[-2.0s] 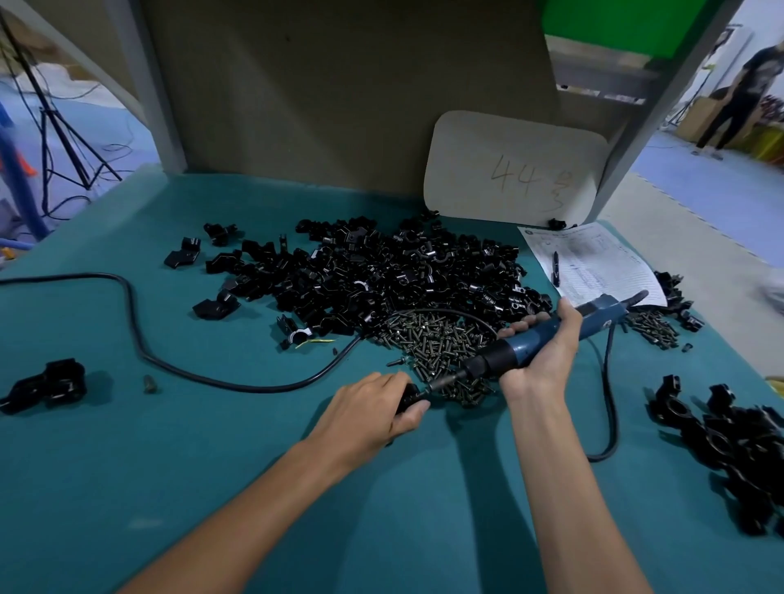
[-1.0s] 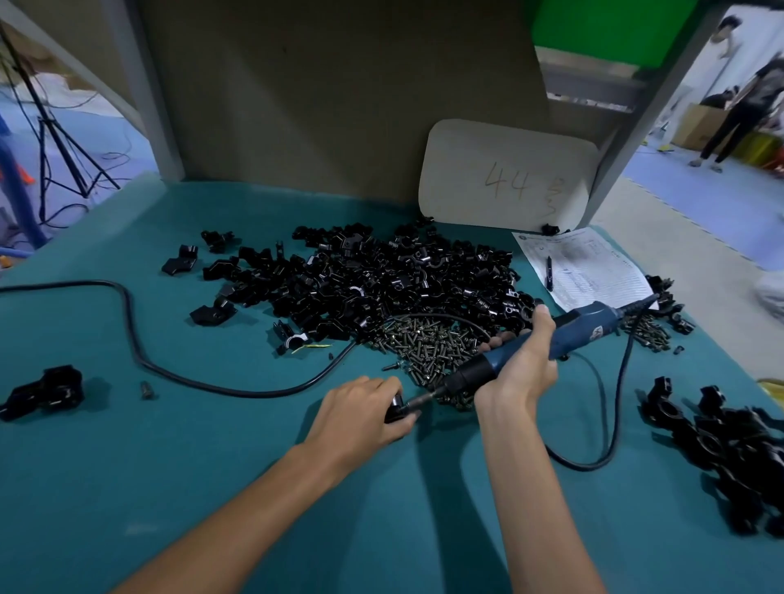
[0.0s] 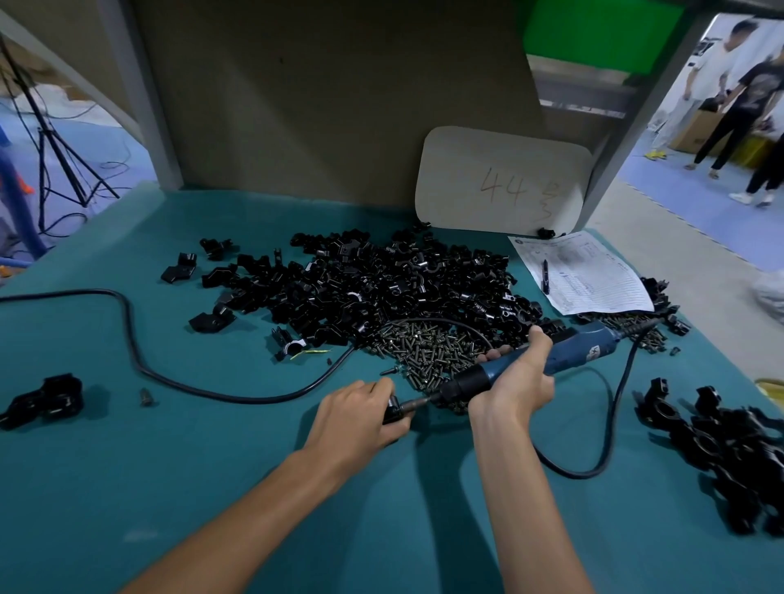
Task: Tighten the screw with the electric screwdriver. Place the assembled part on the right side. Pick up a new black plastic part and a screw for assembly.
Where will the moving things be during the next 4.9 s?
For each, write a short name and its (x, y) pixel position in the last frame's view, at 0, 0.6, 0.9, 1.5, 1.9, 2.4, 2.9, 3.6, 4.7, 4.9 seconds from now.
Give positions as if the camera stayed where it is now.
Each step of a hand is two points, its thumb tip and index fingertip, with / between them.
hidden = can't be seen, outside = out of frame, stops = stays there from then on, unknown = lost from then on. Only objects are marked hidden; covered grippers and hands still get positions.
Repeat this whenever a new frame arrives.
blue electric screwdriver: (539, 360) (534, 360) (535, 359) (524, 343) (550, 382) (536, 396) stops
assembled black plastic clamp: (392, 410) (391, 410) (391, 410) (396, 413) (396, 407) (464, 394) (709, 405) hidden hidden hidden
left hand: (409, 411)/(386, 409) (407, 410)/(385, 406) (407, 410)/(385, 408) (419, 418)/(388, 423) (422, 413)/(397, 392) (449, 399)/(460, 374) (352, 332)/(340, 311) (298, 320)/(278, 310) (378, 380)/(382, 361) (398, 376)/(381, 349)
right hand: (525, 327)/(521, 342) (520, 327)/(516, 342) (519, 325)/(515, 340) (550, 293)/(518, 321) (524, 363)/(540, 379) (449, 404)/(454, 367) (690, 407)/(724, 408) (438, 351)/(446, 334) (470, 309)/(473, 305) (460, 301)/(463, 298)

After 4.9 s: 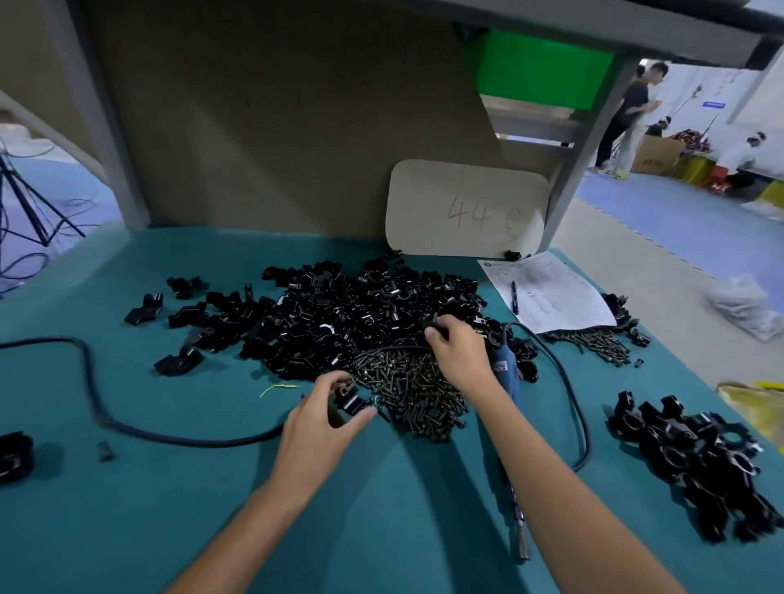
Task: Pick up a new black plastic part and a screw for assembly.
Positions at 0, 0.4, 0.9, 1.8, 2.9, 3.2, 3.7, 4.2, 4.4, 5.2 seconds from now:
black plastic clamp part: (347, 400) (348, 406) (350, 413) (353, 407) (372, 427) (371, 426) (366, 425) stops
black plastic clamp half: (439, 329) (408, 410) (402, 417) (402, 413) (391, 420) stops
left hand: (372, 408)/(354, 382) (376, 413)/(353, 402) (373, 415)/(351, 412) (373, 414)/(362, 396) (389, 431)/(387, 400) (389, 429)/(386, 399) (387, 429)/(382, 394) (396, 429)/(388, 396) stops
right hand: (431, 327)/(435, 324) (404, 409)/(411, 388) (399, 424)/(396, 396) (406, 411)/(399, 393) (399, 413)/(389, 401) (398, 415)/(391, 406) (395, 415)/(388, 409) (398, 416)/(390, 414) (397, 416)/(389, 417) (396, 417)/(389, 421)

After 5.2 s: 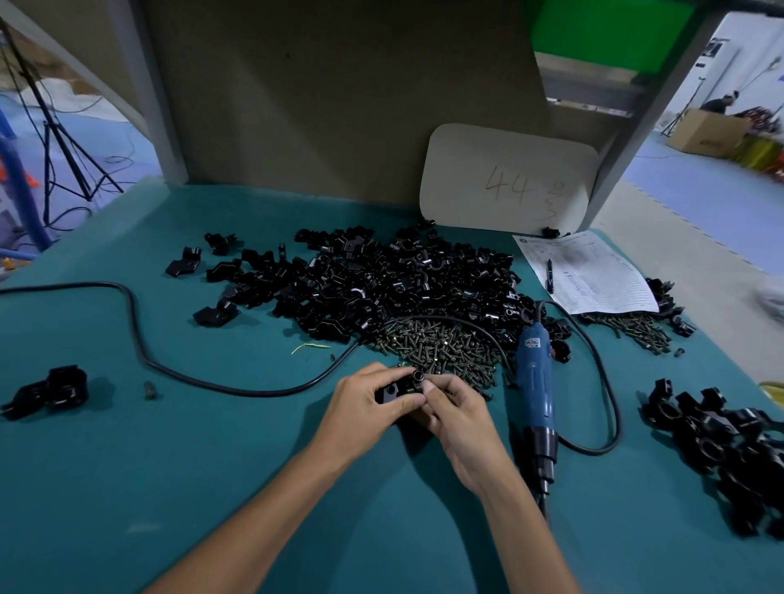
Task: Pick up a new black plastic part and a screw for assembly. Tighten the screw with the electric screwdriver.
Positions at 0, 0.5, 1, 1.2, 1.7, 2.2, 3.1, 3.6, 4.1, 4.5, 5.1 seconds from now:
blue electric screwdriver: (538, 394) (538, 394) (538, 394) (538, 394) (538, 394) (538, 394) (538, 377) (534, 378) stops
right hand: (424, 384)/(417, 387) (432, 353)/(429, 347) (429, 337)/(430, 335) (434, 367)/(437, 362) (421, 381)/(421, 377) (420, 366)/(433, 399) (577, 354)/(546, 351) (571, 356)/(541, 355) (568, 354)/(543, 355) (559, 352)/(527, 352) (561, 355)/(526, 353)

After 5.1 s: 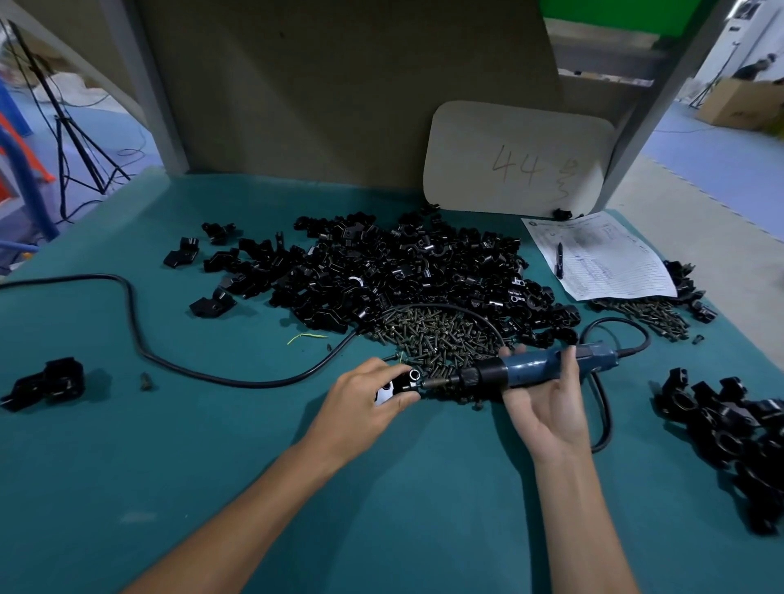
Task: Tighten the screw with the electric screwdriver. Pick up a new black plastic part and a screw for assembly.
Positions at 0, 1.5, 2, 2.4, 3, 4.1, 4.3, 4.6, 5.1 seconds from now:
blue electric screwdriver: (530, 367) (529, 368) (529, 366) (528, 363) (575, 388) (564, 390) stops
black plastic clamp part: (397, 386) (398, 386) (399, 386) (396, 388) (403, 414) (400, 380) stops
left hand: (417, 391)/(409, 362) (418, 390)/(411, 360) (421, 393)/(411, 360) (413, 380)/(410, 368) (439, 420)/(409, 395) (416, 380)/(403, 378) (416, 385)/(405, 379) (418, 388)/(407, 383) (415, 385)/(409, 371)
right hand: (566, 344)/(530, 341) (561, 344)/(529, 343) (566, 343)/(530, 341) (568, 344)/(526, 337) (557, 353)/(580, 350) (447, 361)/(445, 362) (432, 369)/(427, 365) (427, 369)/(426, 368) (425, 375)/(416, 364)

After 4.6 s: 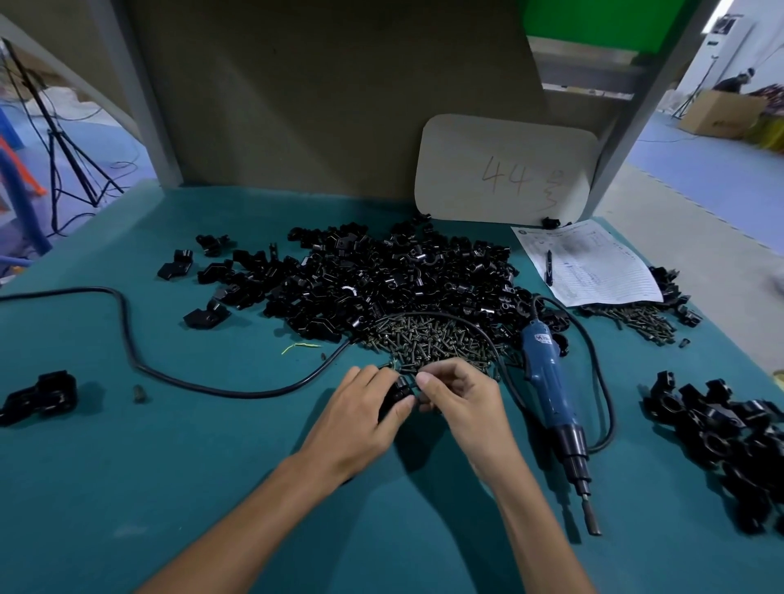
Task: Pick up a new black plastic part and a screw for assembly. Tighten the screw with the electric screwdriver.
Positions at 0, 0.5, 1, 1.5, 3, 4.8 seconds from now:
blue electric screwdriver: (554, 394) (554, 394) (554, 394) (554, 394) (516, 316) hidden
black plastic clamp part: (398, 392) (398, 387) (425, 372) (401, 378) (383, 365) (401, 386)
left hand: (411, 396)/(401, 391) (408, 392)/(402, 378) (433, 376)/(422, 362) (413, 382)/(397, 375) (400, 371)/(379, 362) (416, 396)/(393, 379)
right hand: (420, 377)/(419, 375) (418, 382)/(409, 372) (437, 354)/(445, 382) (441, 353)/(450, 387) (528, 285)/(505, 299) unknown

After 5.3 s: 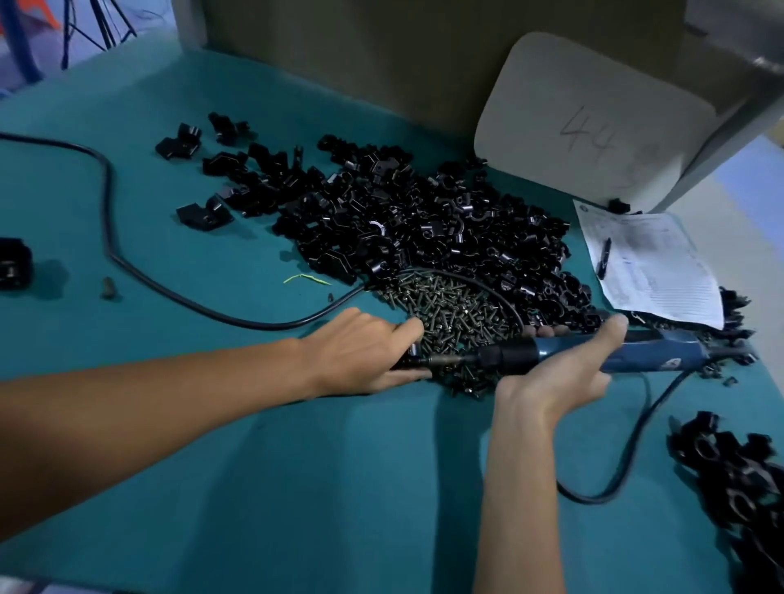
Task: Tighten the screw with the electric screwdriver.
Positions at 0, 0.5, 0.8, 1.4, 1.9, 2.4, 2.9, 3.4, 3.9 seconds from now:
blue electric screwdriver: hidden (566, 361) (562, 358) (562, 357) (562, 357) (563, 360) (598, 380) (588, 379) (588, 379)
black plastic clamp part: (408, 356) (406, 359) (406, 358) (406, 359) (406, 359) (406, 360) (405, 356) (422, 349) (508, 352)
left hand: (428, 372)/(401, 339) (422, 368)/(397, 336) (421, 364)/(397, 335) (421, 362)/(397, 334) (416, 367)/(392, 340) (423, 363)/(396, 340) (426, 364)/(403, 342) (417, 360)/(408, 338) (430, 376)/(413, 313)

